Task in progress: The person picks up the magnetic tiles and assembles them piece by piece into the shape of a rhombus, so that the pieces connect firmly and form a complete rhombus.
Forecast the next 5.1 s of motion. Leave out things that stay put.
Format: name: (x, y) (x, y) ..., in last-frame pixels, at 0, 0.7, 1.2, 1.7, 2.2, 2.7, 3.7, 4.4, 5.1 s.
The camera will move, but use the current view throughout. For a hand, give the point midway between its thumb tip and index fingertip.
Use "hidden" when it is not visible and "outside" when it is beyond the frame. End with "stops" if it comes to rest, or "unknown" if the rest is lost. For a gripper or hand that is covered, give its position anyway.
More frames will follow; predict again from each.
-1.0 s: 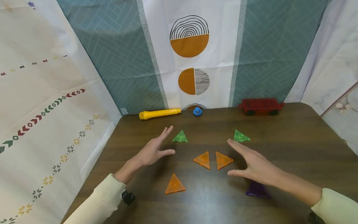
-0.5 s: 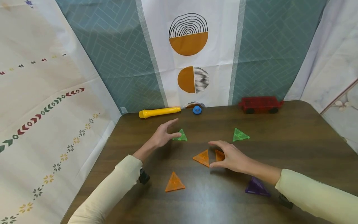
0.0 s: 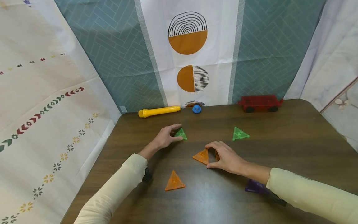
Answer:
green triangular magnetic tile: (181, 134) (182, 134) (187, 137) (197, 144) (199, 148) stops
left hand: (181, 132) (181, 132) (186, 133) (196, 140) (199, 145) (199, 147) (199, 146) (192, 146) (175, 177)

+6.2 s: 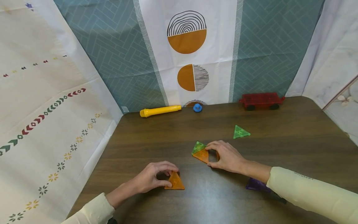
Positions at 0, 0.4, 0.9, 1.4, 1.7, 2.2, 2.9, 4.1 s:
orange triangular magnetic tile: (176, 182) (175, 176) (185, 166) (195, 161) (199, 160) (202, 158) stops
left hand: (174, 179) (173, 172) (180, 163) (191, 158) (195, 158) (197, 155) (191, 149) (194, 152)
right hand: (206, 158) (206, 157) (206, 157) (206, 158) (205, 158) (205, 158) (202, 155) (197, 153)

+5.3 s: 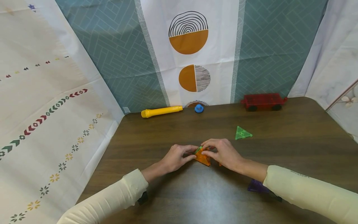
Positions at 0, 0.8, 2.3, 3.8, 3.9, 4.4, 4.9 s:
green triangular magnetic tile: (242, 133) (242, 133) (242, 133) (241, 132) (240, 132) (238, 138) (231, 144)
left hand: (196, 154) (196, 152) (227, 171) unknown
right hand: (201, 153) (204, 152) (240, 131) (238, 128) (238, 128) (236, 133) (230, 140)

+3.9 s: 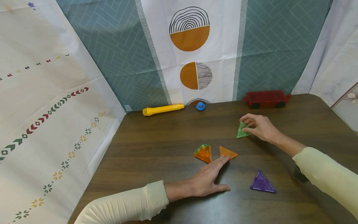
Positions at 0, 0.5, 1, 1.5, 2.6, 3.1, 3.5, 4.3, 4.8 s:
green triangular magnetic tile: (242, 130) (240, 136) (233, 142) (229, 146) stops
right hand: (240, 126) (239, 131) (232, 138) (228, 144) (232, 151) (246, 165) (256, 179) (259, 186) (258, 182)

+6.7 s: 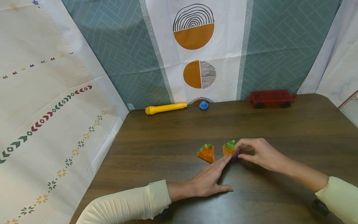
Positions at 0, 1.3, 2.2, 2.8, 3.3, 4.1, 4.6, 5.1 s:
green triangular magnetic tile: (205, 147) (205, 147) (205, 147) (205, 147) (205, 147) (205, 147) (207, 146) (213, 146)
orange triangular magnetic tile: (205, 155) (205, 155) (205, 155) (205, 155) (205, 155) (205, 155) (209, 155) (214, 156)
orange triangular magnetic tile: (212, 153) (212, 153) (212, 153) (212, 153) (212, 153) (212, 153) (214, 153) (219, 153)
right hand: (236, 156) (233, 149) (230, 151) (230, 151) (232, 150) stops

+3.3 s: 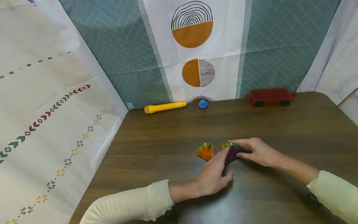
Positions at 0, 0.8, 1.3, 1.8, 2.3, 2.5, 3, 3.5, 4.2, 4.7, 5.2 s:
green triangular magnetic tile: (204, 146) (204, 146) (206, 145) (212, 145) stops
orange triangular magnetic tile: (204, 153) (204, 153) (208, 154) (213, 155) stops
orange triangular magnetic tile: (211, 151) (211, 151) (213, 152) (218, 152) (218, 152) (218, 152) (218, 152) (218, 151) (218, 152) hidden hidden
purple triangular magnetic tile: (232, 154) (233, 154) (233, 154) (231, 154) (230, 154) (230, 154) (229, 154) (228, 154) (225, 154) stops
left hand: (231, 159) (200, 146) (203, 151) (209, 151) (211, 151) (212, 151) (213, 152) stops
right hand: (231, 149) (236, 151) (236, 150) (234, 150) (233, 150) (232, 150) (230, 151) (229, 150) (226, 149) (224, 149) (220, 151)

